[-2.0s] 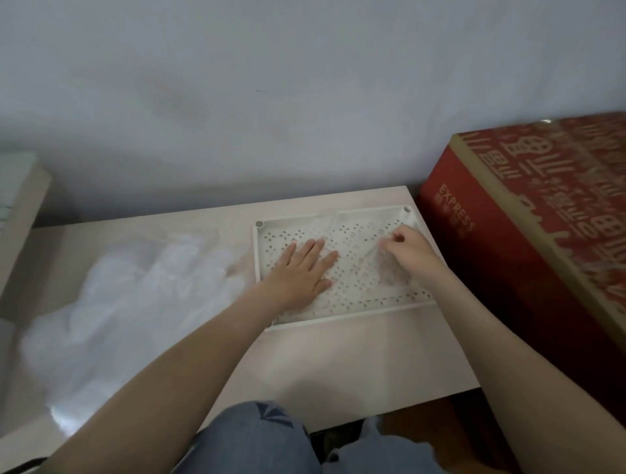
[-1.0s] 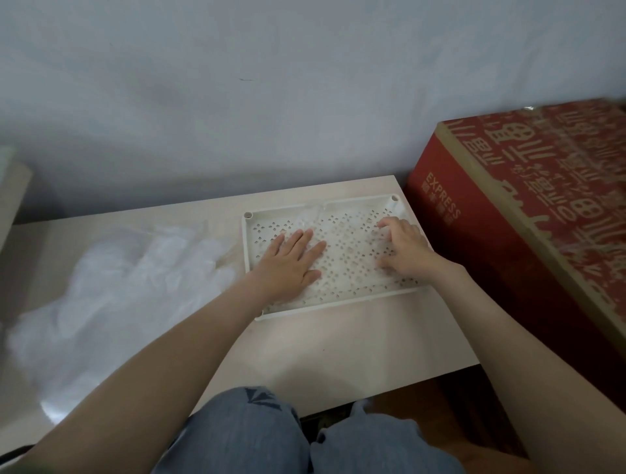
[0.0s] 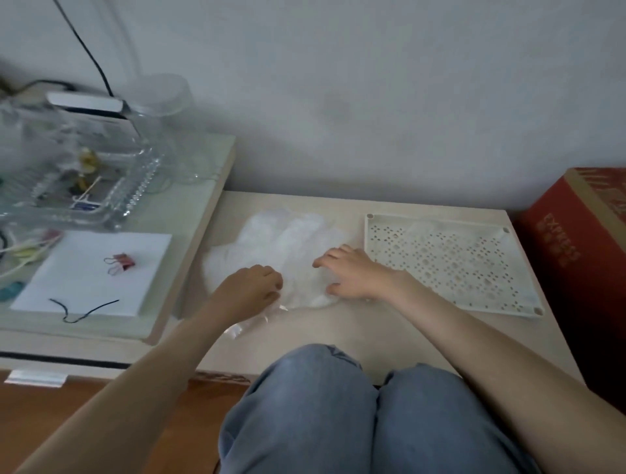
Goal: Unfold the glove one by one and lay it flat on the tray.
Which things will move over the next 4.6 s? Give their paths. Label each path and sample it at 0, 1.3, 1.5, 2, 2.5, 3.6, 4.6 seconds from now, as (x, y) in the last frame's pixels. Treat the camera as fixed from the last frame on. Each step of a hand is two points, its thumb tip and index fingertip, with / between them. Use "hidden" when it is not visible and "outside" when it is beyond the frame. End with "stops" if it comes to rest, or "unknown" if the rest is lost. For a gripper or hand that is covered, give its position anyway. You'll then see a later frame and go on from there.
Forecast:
clear plastic glove: (284, 264) (400, 208) (424, 216) (428, 220) (421, 226) (454, 260) (442, 253)
left hand: (278, 289)/(279, 282) (410, 222)/(408, 225) (397, 215)/(403, 217) (384, 227)/(384, 233) (394, 192)/(409, 207) (442, 247)/(458, 235) (430, 254)/(451, 250)
right hand: (326, 284)/(311, 258) (428, 184)/(385, 202) (425, 203)/(419, 204) (446, 209)/(442, 210) (473, 217)/(470, 220) (491, 230)/(501, 221) (468, 189)/(423, 204)

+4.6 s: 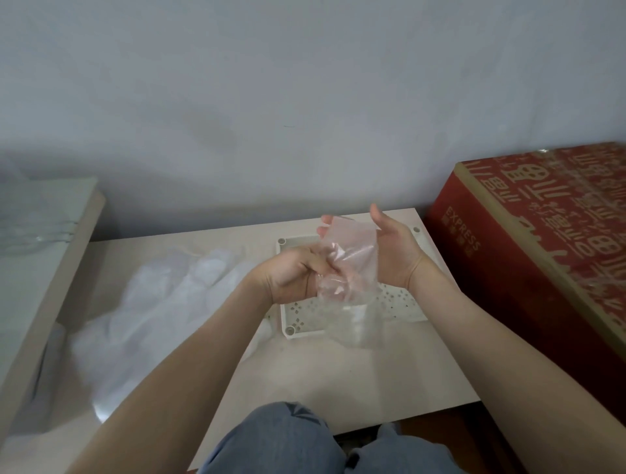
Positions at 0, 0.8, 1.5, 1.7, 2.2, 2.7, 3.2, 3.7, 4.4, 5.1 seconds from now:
clear plastic glove: (349, 279) (321, 270) (342, 281) (347, 285) (354, 282) (348, 280) (346, 278) (345, 279) (354, 278) (366, 281)
left hand: (336, 282)/(355, 275) (318, 244)/(309, 220) (325, 227)/(315, 237) (323, 243)/(315, 251) (338, 256)/(338, 245) (329, 254)/(325, 249) (327, 243)/(315, 240) (320, 238)/(317, 241) (351, 292)/(341, 253) (349, 292)/(339, 254)
right hand: (361, 205)/(323, 226) (363, 239)/(375, 241) (365, 268)/(350, 266) (373, 266)/(378, 267) (379, 272)/(387, 265) (344, 242)/(349, 211) (342, 233)/(342, 233) (345, 234)/(346, 217) (350, 284)/(348, 254) (395, 273)/(395, 243)

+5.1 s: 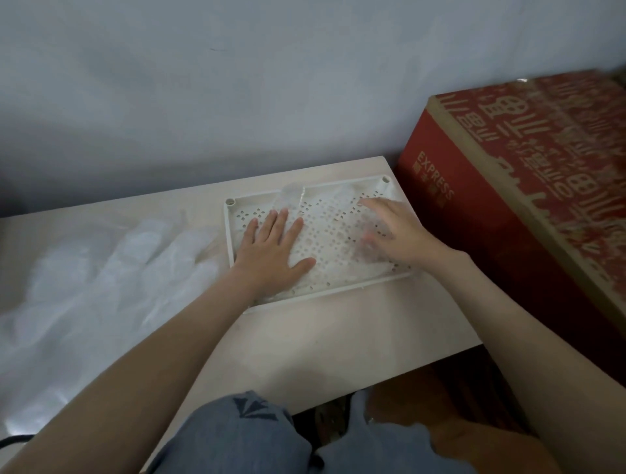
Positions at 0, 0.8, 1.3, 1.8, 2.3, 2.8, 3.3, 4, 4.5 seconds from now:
clear plastic glove: hidden hidden (143, 290) (138, 302) (223, 243) (298, 246) (302, 242) (306, 246) (312, 243)
left hand: (311, 256)/(299, 214) (180, 267)/(181, 247) (131, 311)/(130, 307) (113, 282)/(107, 291) (166, 244)/(179, 210) (258, 219)/(259, 224) (257, 229)/(263, 232) (260, 215)/(261, 187) (300, 251)/(290, 213)
right hand: (362, 231)/(361, 197) (276, 248)/(261, 222) (181, 306)/(185, 264) (136, 255)/(170, 289) (235, 214)/(228, 214) (327, 210)/(327, 209) (323, 215)/(341, 180) (333, 225)/(328, 207) (341, 220)/(319, 207)

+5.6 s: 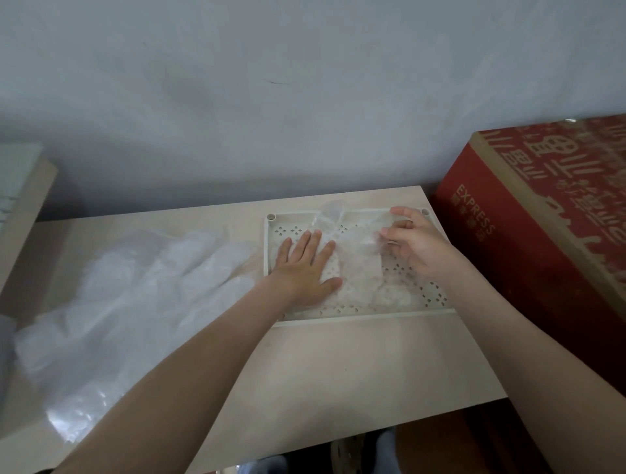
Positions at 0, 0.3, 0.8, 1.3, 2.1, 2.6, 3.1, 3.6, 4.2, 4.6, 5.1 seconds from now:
left hand: (338, 276)/(331, 238) (338, 277)/(330, 239) (338, 277)/(331, 239) (337, 276)/(332, 239) (339, 278)/(332, 239) (339, 279)/(332, 239) (339, 277)/(331, 238) (346, 273)/(332, 235) (198, 343)/(178, 301) (159, 308)/(155, 314) (157, 314)/(154, 319)
right hand: (380, 234)/(385, 213) (388, 233)/(388, 209) (364, 238)/(386, 215) (391, 240)/(405, 207) (371, 256)/(375, 237) (382, 268)/(389, 270) (428, 267)/(418, 256) (363, 283)/(362, 248) (270, 287)/(249, 252) (218, 292)/(218, 268) (213, 292)/(221, 279)

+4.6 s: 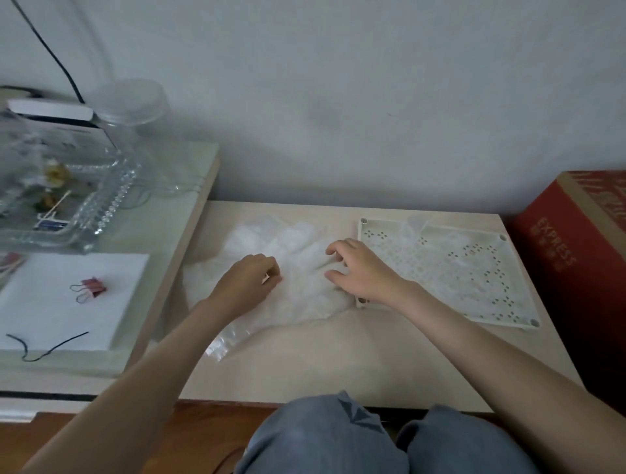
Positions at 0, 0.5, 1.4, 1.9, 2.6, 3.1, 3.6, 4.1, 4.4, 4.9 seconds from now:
clear plastic glove: (291, 274) (295, 277) (449, 252) (460, 261) (454, 263) (444, 256) (435, 257) (443, 262) (447, 268) (454, 268)
left hand: (278, 274)/(275, 278) (275, 278)/(273, 282) (390, 237)/(356, 198) (413, 232)/(412, 238) (414, 240)/(415, 248) (412, 233)/(410, 245) (410, 228)/(392, 241) (425, 273)/(417, 243) (419, 283)/(416, 248) (419, 281)/(414, 246)
right hand: (327, 269)/(327, 251) (323, 268)/(327, 261) (444, 239)/(441, 242) (469, 255)/(466, 235) (453, 253)/(471, 223) (432, 227)/(428, 229) (426, 222)/(422, 229) (432, 256)/(449, 232) (439, 293)/(441, 283) (476, 286)/(471, 285)

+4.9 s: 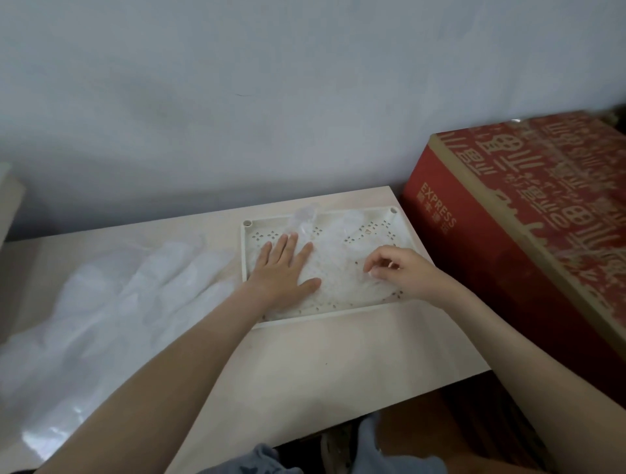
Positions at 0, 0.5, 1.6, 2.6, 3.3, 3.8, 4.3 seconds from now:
clear plastic glove: hidden hidden (170, 306) (212, 296) (333, 255) (328, 261) (332, 263)
left hand: (318, 277)/(308, 239) (319, 277)/(309, 239) (156, 327)/(153, 324) (180, 238)/(171, 205) (299, 245)/(297, 250) (292, 245)/(293, 247) (323, 278)/(319, 238)
right hand: (371, 271)/(364, 272) (389, 282)/(382, 292) (224, 304)/(219, 272) (218, 267)/(210, 250) (391, 217)/(379, 217) (368, 248)/(365, 237) (372, 241)/(365, 230)

